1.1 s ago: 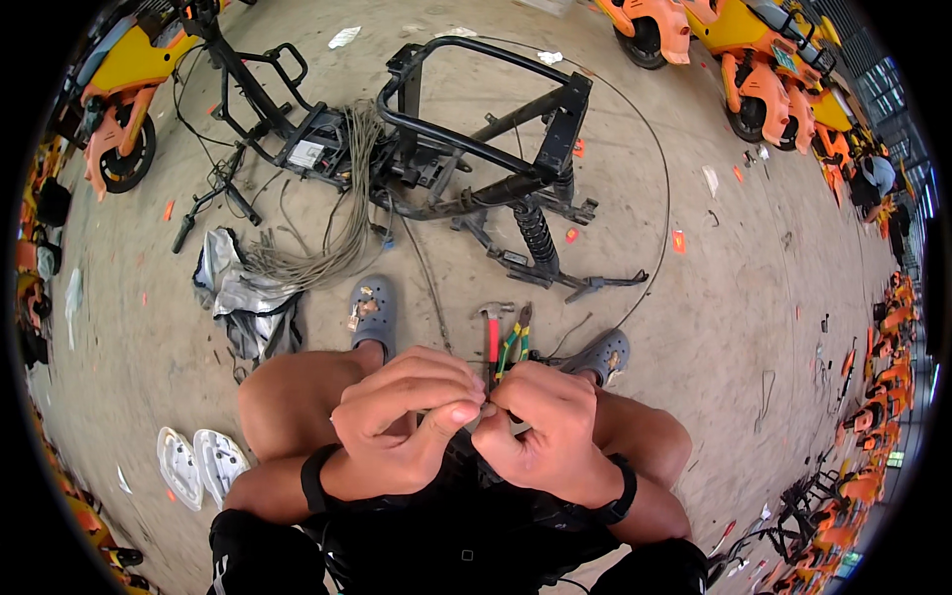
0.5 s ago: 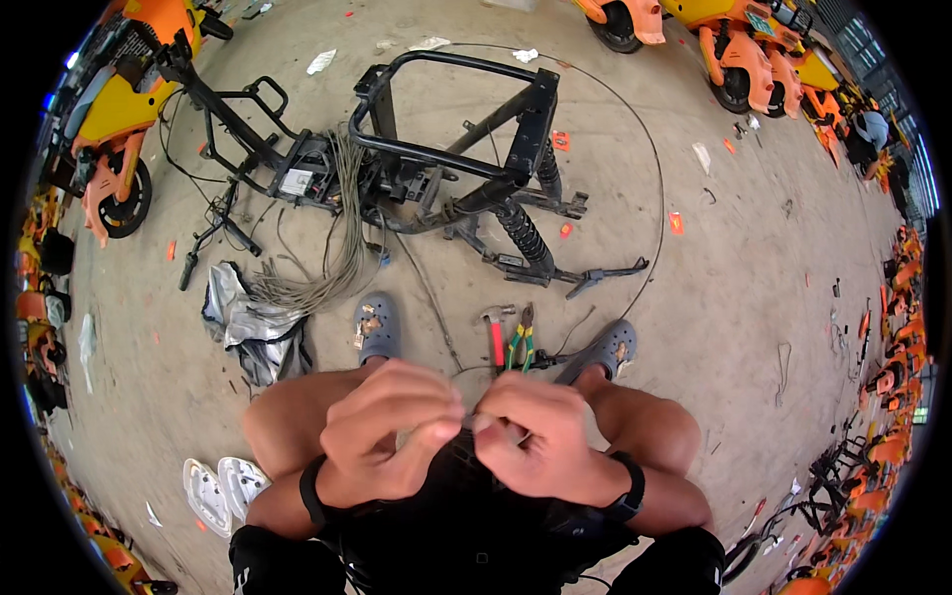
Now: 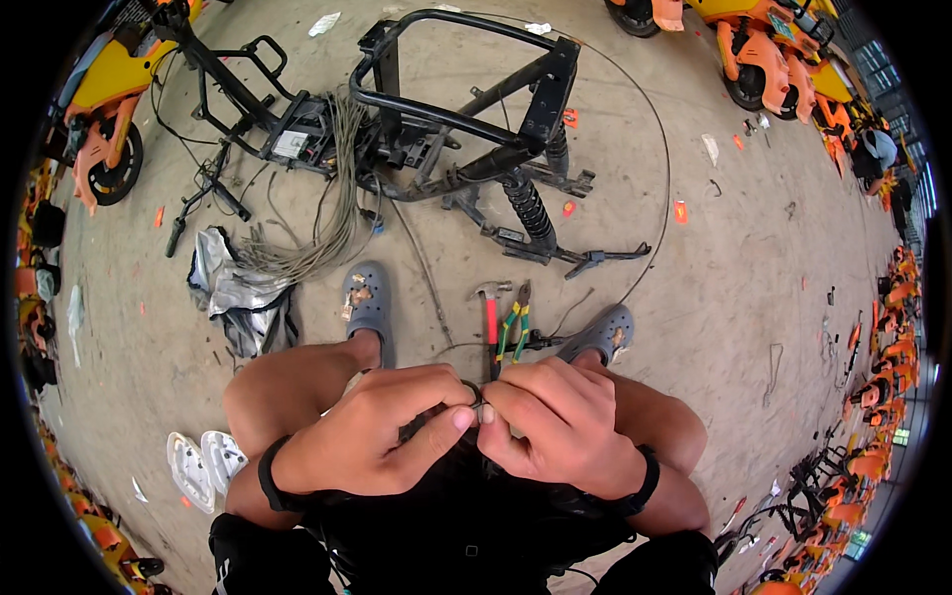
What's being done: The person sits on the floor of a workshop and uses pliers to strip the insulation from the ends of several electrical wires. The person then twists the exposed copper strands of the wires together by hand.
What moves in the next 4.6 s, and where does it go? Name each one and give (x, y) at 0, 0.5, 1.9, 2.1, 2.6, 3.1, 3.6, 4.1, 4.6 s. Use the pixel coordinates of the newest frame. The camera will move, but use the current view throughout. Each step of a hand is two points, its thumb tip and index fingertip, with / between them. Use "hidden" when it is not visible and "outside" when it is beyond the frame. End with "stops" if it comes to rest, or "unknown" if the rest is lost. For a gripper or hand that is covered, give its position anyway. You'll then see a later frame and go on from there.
thin grey-black wire: (478, 402) (488, 376) (457, 311) (454, 301) (449, 284) (445, 267) (441, 250) (469, 288) hidden
green and yellow pliers: (516, 320) (516, 320) (516, 320) (516, 320) (522, 304) (530, 283) (540, 255) (511, 268) (526, 285)
left hand: (471, 420)/(463, 418) (486, 385)/(480, 358) (439, 333)/(441, 326) (434, 322)/(436, 307) (461, 339)/(462, 325) (523, 315)/(515, 314) (437, 267)/(443, 276) (505, 339)/(463, 349) (526, 354)/(481, 371)
right hand: (495, 403)/(502, 395) (499, 381)/(496, 377) (605, 286)/(576, 268) (555, 291)/(536, 283) (519, 337)/(529, 336) (529, 320)/(540, 317) (558, 275)/(558, 256) (519, 308)/(521, 276) (520, 322)/(534, 282)

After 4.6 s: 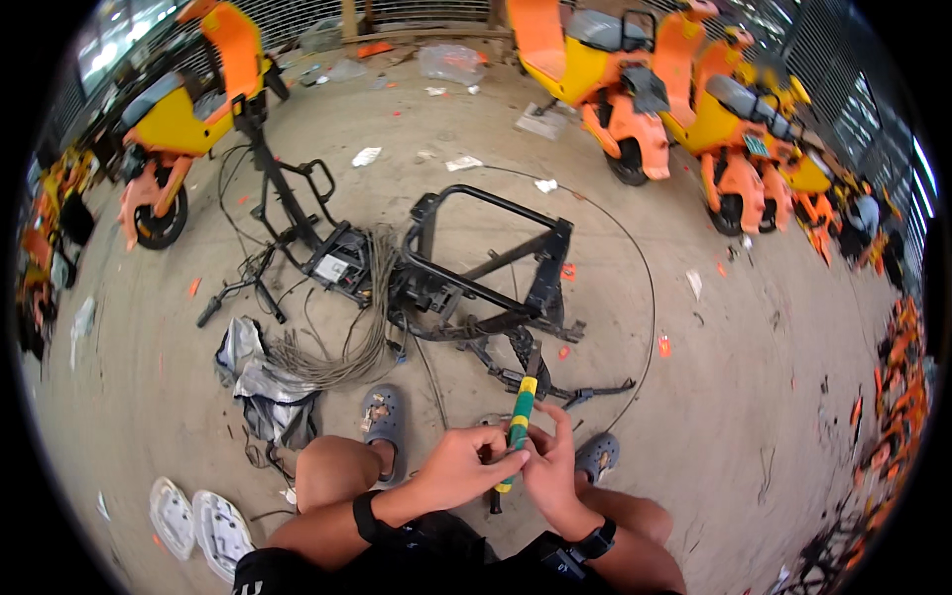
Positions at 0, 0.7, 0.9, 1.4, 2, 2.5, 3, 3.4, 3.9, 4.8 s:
thin grey-black wire: hidden hidden hidden hidden hidden hidden (419, 462) (429, 461) (453, 449) (505, 412)
green and yellow pliers: (522, 409) (494, 417) (498, 423) (509, 436) (492, 452) (485, 459) (501, 469) (494, 467) (451, 461) (451, 461)
left hand: (520, 455)/(488, 465) (521, 464)/(490, 470) (516, 470)/(494, 473) (517, 465)/(497, 453) (507, 488)/(504, 477) (510, 482)/(513, 472) (533, 482)/(530, 478) (543, 479)/(541, 476) (541, 448)/(539, 430) (519, 440)/(512, 433)
right hand: (517, 438)/(529, 410) (509, 435)/(486, 424) (505, 434)/(484, 424) (518, 440)/(501, 433) (577, 489)/(571, 487) (534, 470)/(537, 467) (517, 482)/(521, 476) (517, 480)/(518, 469) (448, 383)/(432, 362) (458, 368)/(444, 353)

